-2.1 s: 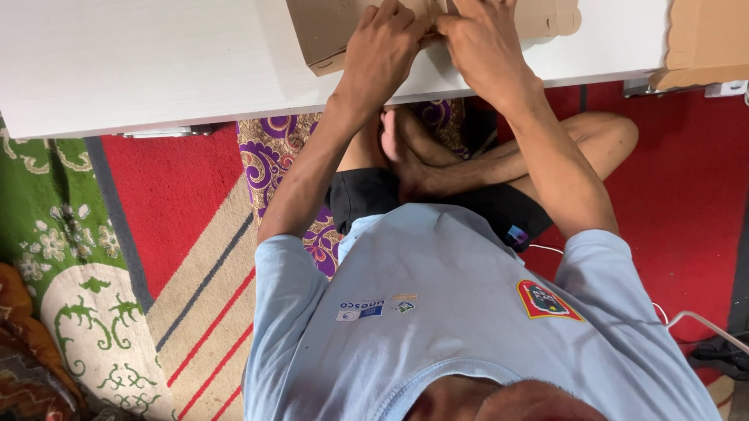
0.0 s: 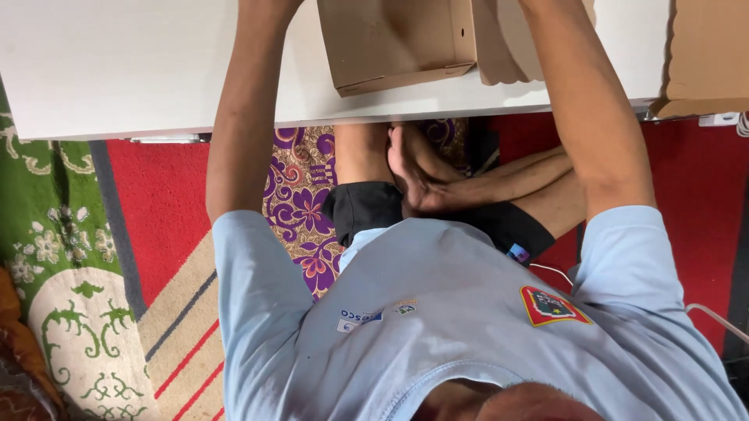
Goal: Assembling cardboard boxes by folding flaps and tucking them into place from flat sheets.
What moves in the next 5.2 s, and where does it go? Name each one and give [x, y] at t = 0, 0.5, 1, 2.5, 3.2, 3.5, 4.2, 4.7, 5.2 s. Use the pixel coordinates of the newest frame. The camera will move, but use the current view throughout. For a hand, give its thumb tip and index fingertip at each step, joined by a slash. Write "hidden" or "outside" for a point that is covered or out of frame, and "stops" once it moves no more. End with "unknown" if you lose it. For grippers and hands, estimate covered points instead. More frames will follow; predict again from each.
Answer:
brown cardboard box with hinged lid: [451, 33] [457, 33] [449, 44] [387, 37] [378, 38] [372, 38] [362, 38] stops
right hand: [451, 33]/outside [444, 50]/[459, 13] [443, 73]/[453, 39] [554, 38]/[544, 37] [501, 52]/[530, 2] [492, 61]/[526, 3] [498, 51]/[493, 52] [496, 50]/[491, 52] [492, 51]/[490, 57]

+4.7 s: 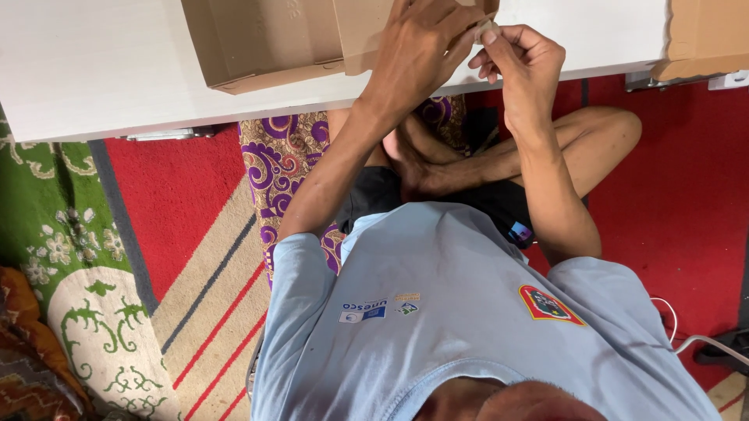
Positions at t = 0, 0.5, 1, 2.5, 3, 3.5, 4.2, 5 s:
brown cardboard box with hinged lid: [337, 33] [335, 33] [333, 34] [326, 31] [351, 32] [422, 41] [427, 45] [454, 40]
left hand: [475, 30]/[482, 15] [474, 37]/[472, 26] [464, 46]/[466, 43] [459, 56]/[455, 58] [469, 92]/[466, 90] [476, 150]/[474, 143] [348, 127]/[352, 111] [385, 8]/outside
right hand: [485, 37]/[480, 39] [481, 38]/[480, 44] [467, 38]/[480, 38] [470, 53]/[477, 59] unknown

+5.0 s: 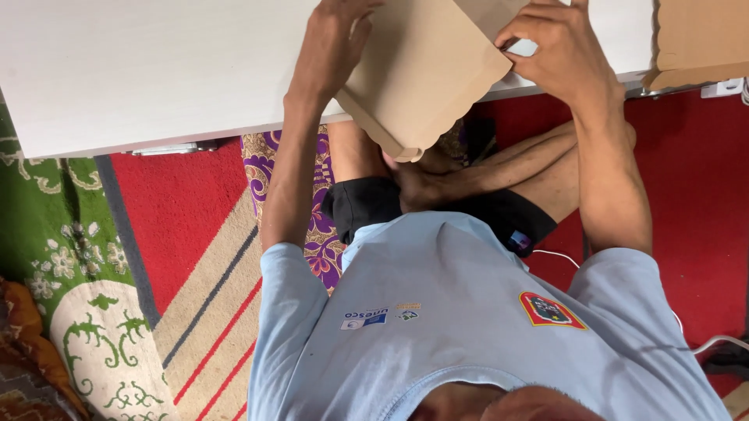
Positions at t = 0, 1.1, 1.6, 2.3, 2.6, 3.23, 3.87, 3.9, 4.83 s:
brown cardboard box with hinged lid: [439, 53] [493, 18] [495, 19] [499, 18] [493, 18] [492, 17] [485, 20] [486, 20] [477, 21]
left hand: [373, 25]/[381, 5] [369, 53]/[374, 35] [374, 47]/[381, 34] [380, 52]/[380, 35] [377, 50]/[374, 35] [379, 57]/[379, 40] [375, 50]/[369, 47] [375, 50]/[369, 47] [362, 58]/[356, 56]
right hand: [502, 47]/[501, 42] [378, 61]/[378, 57] [392, 47]/[388, 49] [389, 42]/[392, 57] [387, 41]/[389, 56] [385, 52]/[388, 54] [377, 53]/[381, 48] [376, 53]/[380, 48] [360, 55]/[365, 53]

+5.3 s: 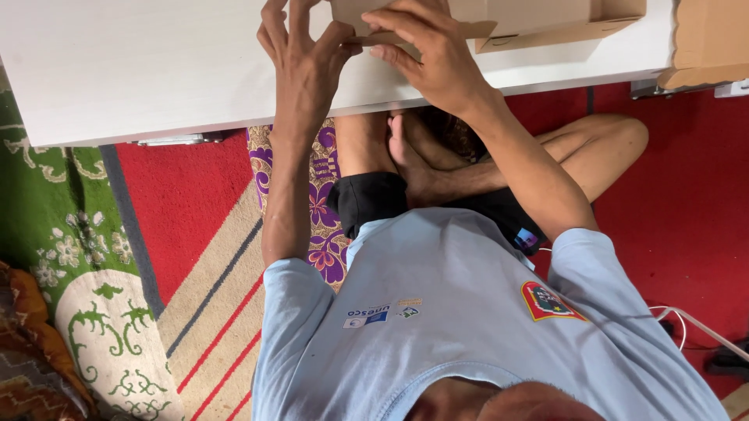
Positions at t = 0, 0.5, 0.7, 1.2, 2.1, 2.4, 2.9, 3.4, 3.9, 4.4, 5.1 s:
brown cardboard box with hinged lid: [487, 20] [451, 25] [443, 20] [427, 32] [419, 24] [431, 24] [426, 20] stops
left hand: [360, 41]/[351, 37] [320, 54]/[275, 24] [327, 42]/[292, 11] [341, 14]/outside [409, 63]/[372, 18] [362, 33]/outside [369, 29]/outside outside outside outside outside
right hand: [370, 54]/[366, 20] outside outside/[560, 4] [521, 27]/outside outside [503, 3]/outside [489, 15]/outside outside outside outside outside

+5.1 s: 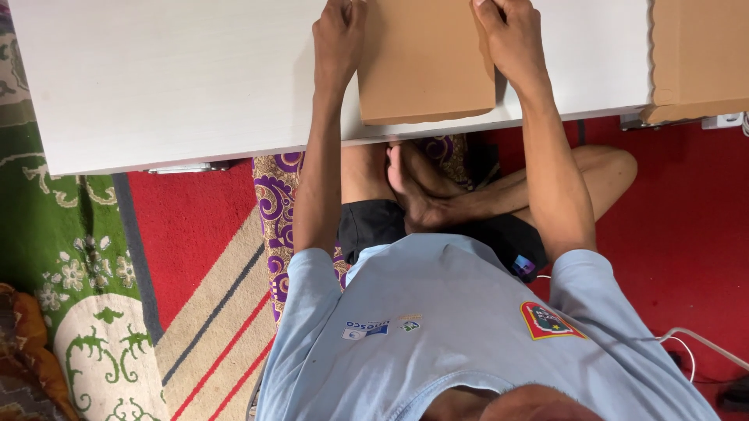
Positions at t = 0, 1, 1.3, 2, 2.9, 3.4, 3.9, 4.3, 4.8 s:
brown cardboard box with hinged lid: [425, 50] [424, 42] [426, 42] [428, 48] [430, 50] [433, 50] [431, 48] [442, 33] outside
left hand: [358, 4]/[351, 30] [369, 37]/[353, 29] [396, 59]/[376, 24] [384, 92]/[377, 40] [392, 118]/[377, 67] [384, 56]/[363, 14] [349, 66]/[337, 34] [395, 80]/[371, 39] [425, 13]/outside
right hand: [477, 0]/[479, 26] [476, 35]/[489, 54] [444, 80]/[470, 14] [467, 85]/[470, 28] [474, 104]/[476, 63] [487, 39]/outside [521, 48]/[519, 25] [507, 62]/[505, 35] outside

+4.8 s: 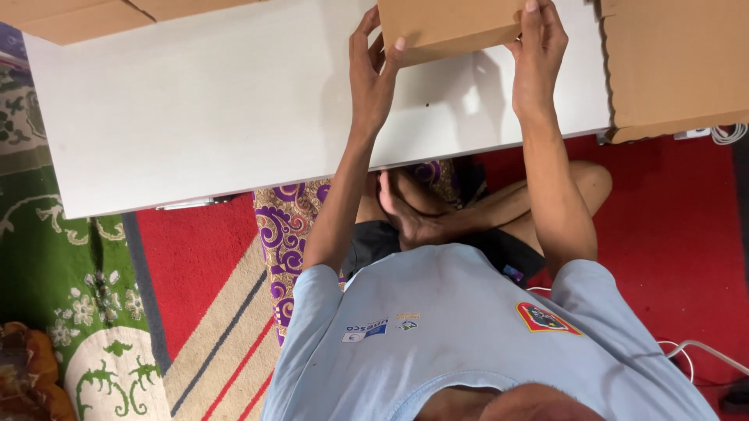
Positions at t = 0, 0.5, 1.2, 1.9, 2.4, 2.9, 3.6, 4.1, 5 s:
brown cardboard box with hinged lid: [451, 16] outside outside outside outside outside outside outside outside
left hand: [401, 49]/[377, 11] [411, 6]/outside outside outside outside outside outside outside [569, 19]/outside
right hand: [530, 11]/[511, 1] outside outside unknown

